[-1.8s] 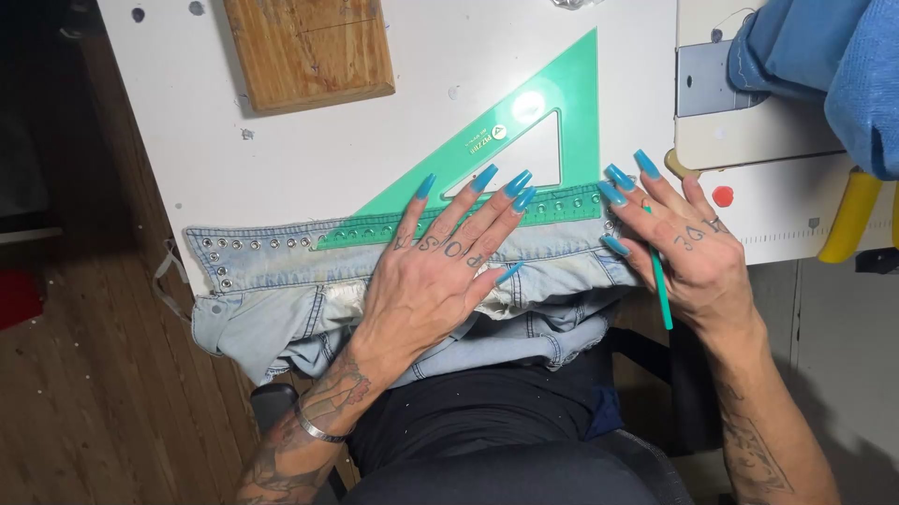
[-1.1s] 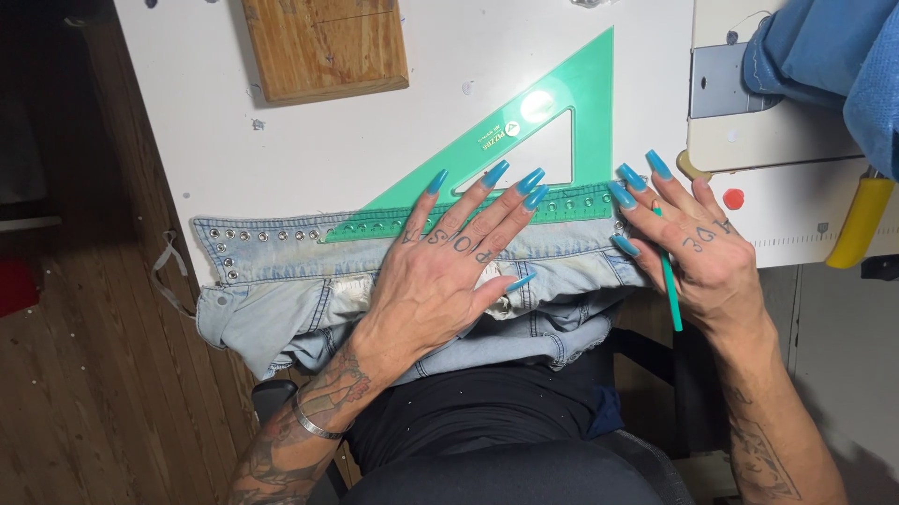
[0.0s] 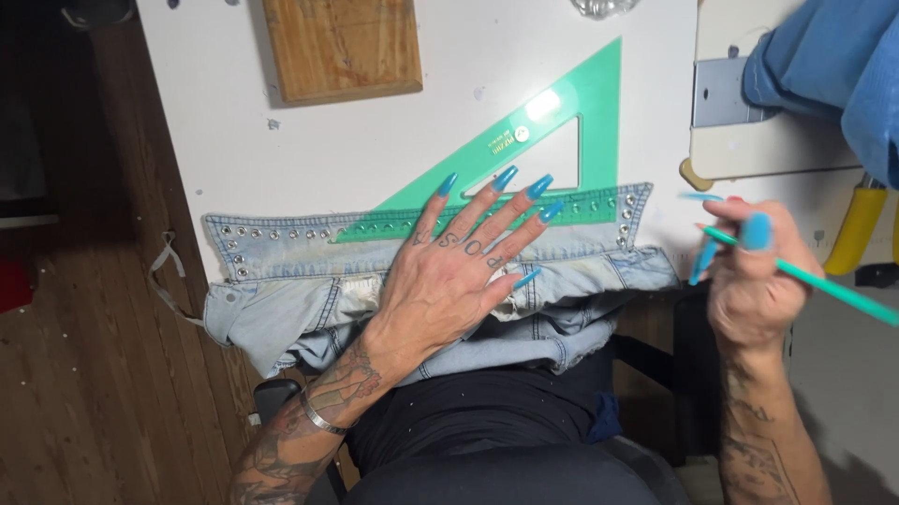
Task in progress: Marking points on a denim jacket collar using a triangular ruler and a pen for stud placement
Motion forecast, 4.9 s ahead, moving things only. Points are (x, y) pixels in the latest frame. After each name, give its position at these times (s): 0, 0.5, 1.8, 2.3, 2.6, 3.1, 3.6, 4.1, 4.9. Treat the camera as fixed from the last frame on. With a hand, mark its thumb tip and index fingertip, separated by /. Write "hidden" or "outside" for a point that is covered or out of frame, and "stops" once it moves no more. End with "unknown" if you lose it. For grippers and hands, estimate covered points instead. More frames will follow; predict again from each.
green pencil: (801, 275) (694, 237) (683, 240) (696, 248) (684, 246) (688, 242) (759, 234) (742, 252) (644, 251)
left hand: (515, 274)/(545, 218) (516, 277)/(542, 218) (513, 277)/(542, 220) (515, 280)/(543, 222) (517, 279)/(543, 220) (516, 279)/(544, 221) (516, 278)/(545, 220) (519, 278)/(544, 221) (485, 277)/(458, 210)
right hand: (752, 230)/(723, 207) (656, 217)/(645, 228) (641, 219)/(639, 226) (659, 226)/(653, 230) (652, 226)/(646, 229) (656, 224)/(650, 228) (724, 211)/(731, 217) (722, 239)/(711, 230) (600, 250)/(603, 212)

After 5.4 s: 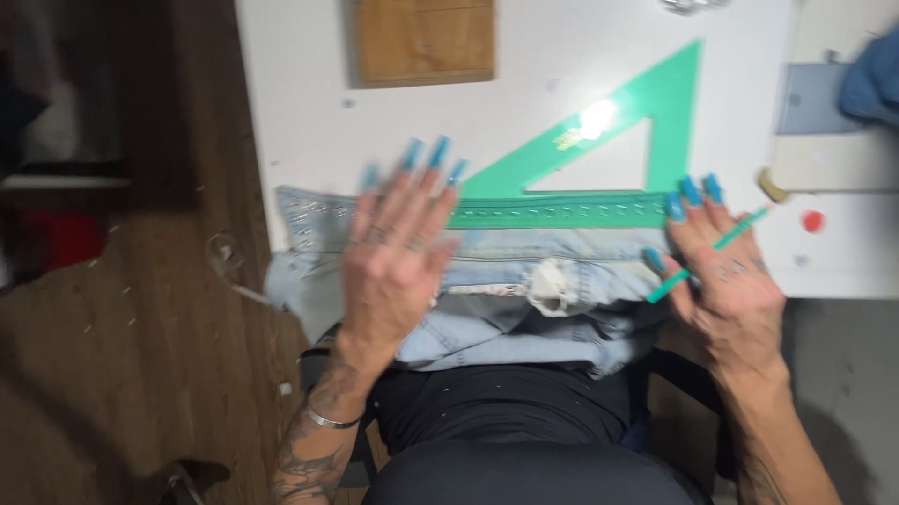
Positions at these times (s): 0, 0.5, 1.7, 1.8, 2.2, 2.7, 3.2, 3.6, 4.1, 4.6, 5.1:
green triangular ruler: (596, 161) (577, 173) (584, 171) (582, 158) (576, 159) (572, 153) (577, 151) (577, 152) (587, 155) stops
green pencil: (709, 254) (698, 261) (694, 264) (699, 247) (701, 245) (700, 242) (702, 236) (702, 237) (722, 237) (694, 304) (699, 301)
studded light denim jacket: (499, 281) (479, 309) (480, 308) (480, 302) (477, 303) (474, 298) (475, 296) (475, 293) (489, 293) (493, 282) (487, 279)
left hand: (464, 239)/(449, 189) (352, 240)/(347, 193) (351, 237)/(400, 226) (349, 230)/(399, 218) (356, 234)/(398, 230) (341, 242)/(383, 212) (425, 266)/(431, 236) (422, 261)/(433, 232) (479, 266)/(497, 236) (568, 258)/(593, 213) (569, 259)/(593, 213)
right hand: (659, 248)/(666, 207) (650, 258)/(653, 220) (649, 260)/(653, 223) (649, 254)/(653, 215) (652, 240)/(656, 207) (647, 242)/(654, 209) (651, 236)/(661, 199) (648, 238)/(660, 201) (671, 239)/(683, 202) (647, 303)/(658, 261) (649, 298)/(659, 266)

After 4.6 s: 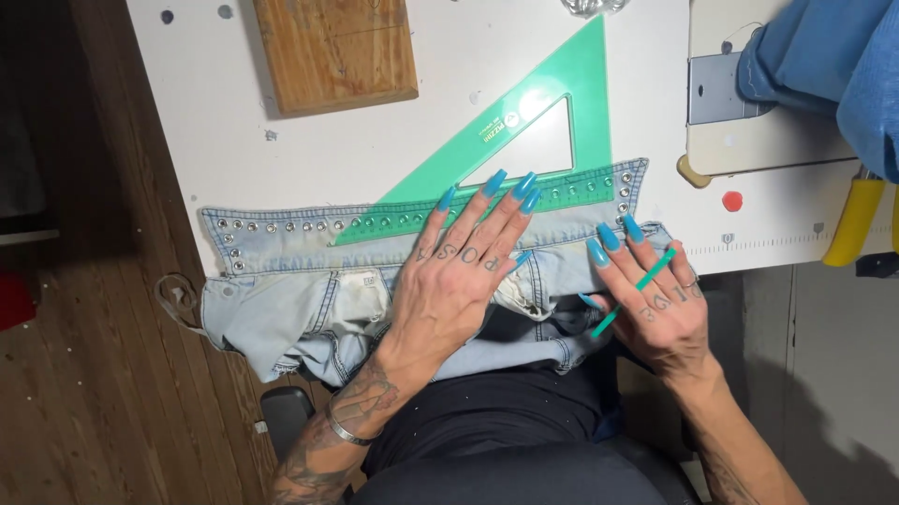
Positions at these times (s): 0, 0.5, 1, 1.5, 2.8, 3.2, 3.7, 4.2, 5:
green pencil: (635, 290) (639, 287) (612, 308) (648, 234) stops
right hand: (592, 294)/(597, 252) (594, 289)/(598, 257) (568, 323)/(575, 283) (599, 248)/(632, 189) (595, 251)/(616, 186) (595, 253)/(618, 190) (594, 252)/(616, 194) (596, 250)/(618, 190) (598, 247)/(623, 190)

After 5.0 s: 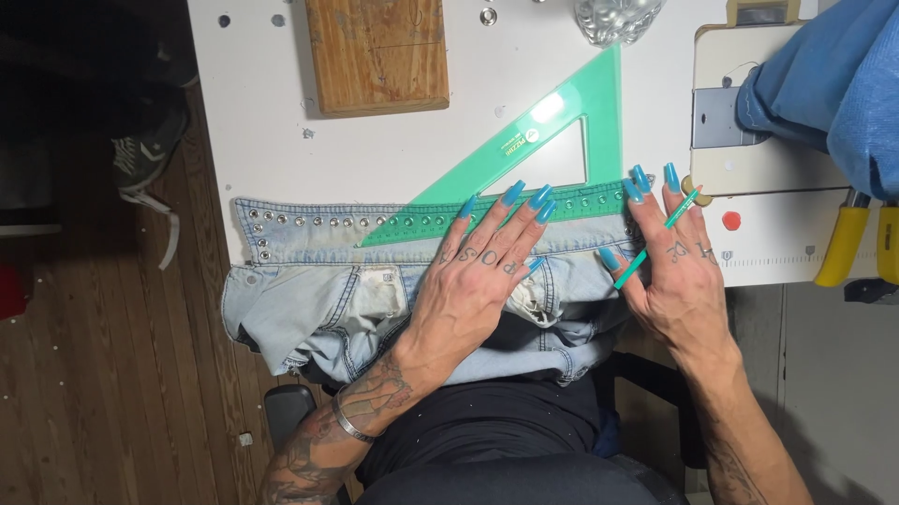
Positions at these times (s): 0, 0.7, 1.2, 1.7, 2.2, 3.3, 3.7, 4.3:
green pencil: (656, 238) (655, 241) (756, 265) (767, 236) (734, 222) (667, 201) (632, 206) (695, 188)
right hand: (609, 253)/(635, 198) (608, 254)/(635, 199) (742, 266)/(769, 209) (764, 228)/(768, 225) (747, 208)/(726, 212) (629, 222)/(649, 185) (595, 218)/(608, 193) (665, 206)/(679, 176)

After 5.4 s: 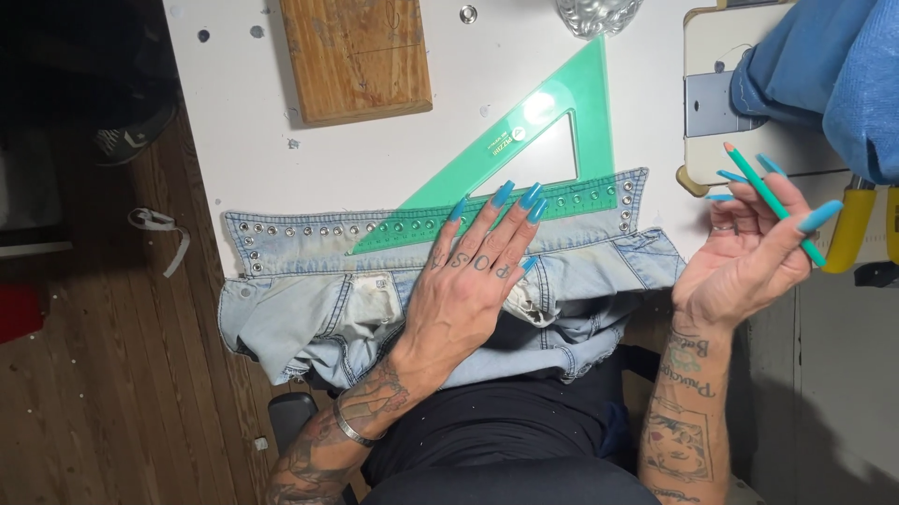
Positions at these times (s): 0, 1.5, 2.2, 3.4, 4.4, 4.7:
green pencil: (774, 203) (767, 201) (766, 200) (664, 237) (646, 227) (651, 227)
left hand: (520, 267)/(535, 220) (520, 265)/(535, 220) (519, 265)/(534, 220) (515, 263)/(534, 218) (491, 265)/(533, 217) (485, 269)/(534, 217)
right hand: (810, 217)/(769, 178) (809, 211)/(757, 177) (807, 209)/(756, 177) (656, 218)/(657, 224) (639, 211)/(641, 221) (642, 211)/(642, 221)

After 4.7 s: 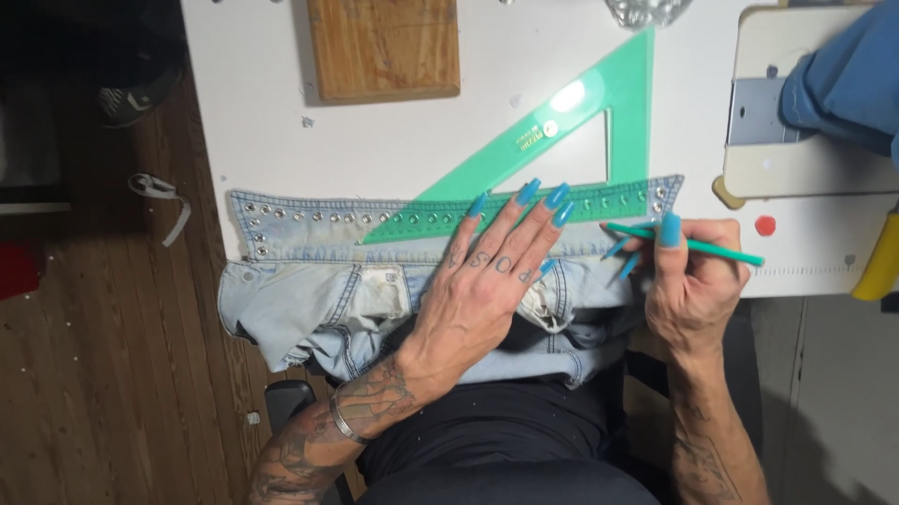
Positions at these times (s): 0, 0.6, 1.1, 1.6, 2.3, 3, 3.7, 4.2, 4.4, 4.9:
green pencil: (683, 243) (746, 240) (664, 253) (640, 259) (629, 247) (619, 248) (621, 244) (762, 270) (705, 282) (697, 275)
left hand: (500, 273)/(557, 223) (534, 271)/(533, 211) (536, 270)/(536, 209) (537, 274)/(534, 209) (533, 271)/(528, 208) (531, 269)/(547, 220) stops
right hand: (675, 225)/(673, 235) (735, 225)/(721, 213) (665, 240)/(649, 242) (635, 249)/(625, 242) (601, 232)/(611, 233) (593, 238)/(605, 235) (591, 237)/(598, 236) (754, 246)/(753, 240) (705, 263)/(699, 266) (697, 255)/(694, 264)

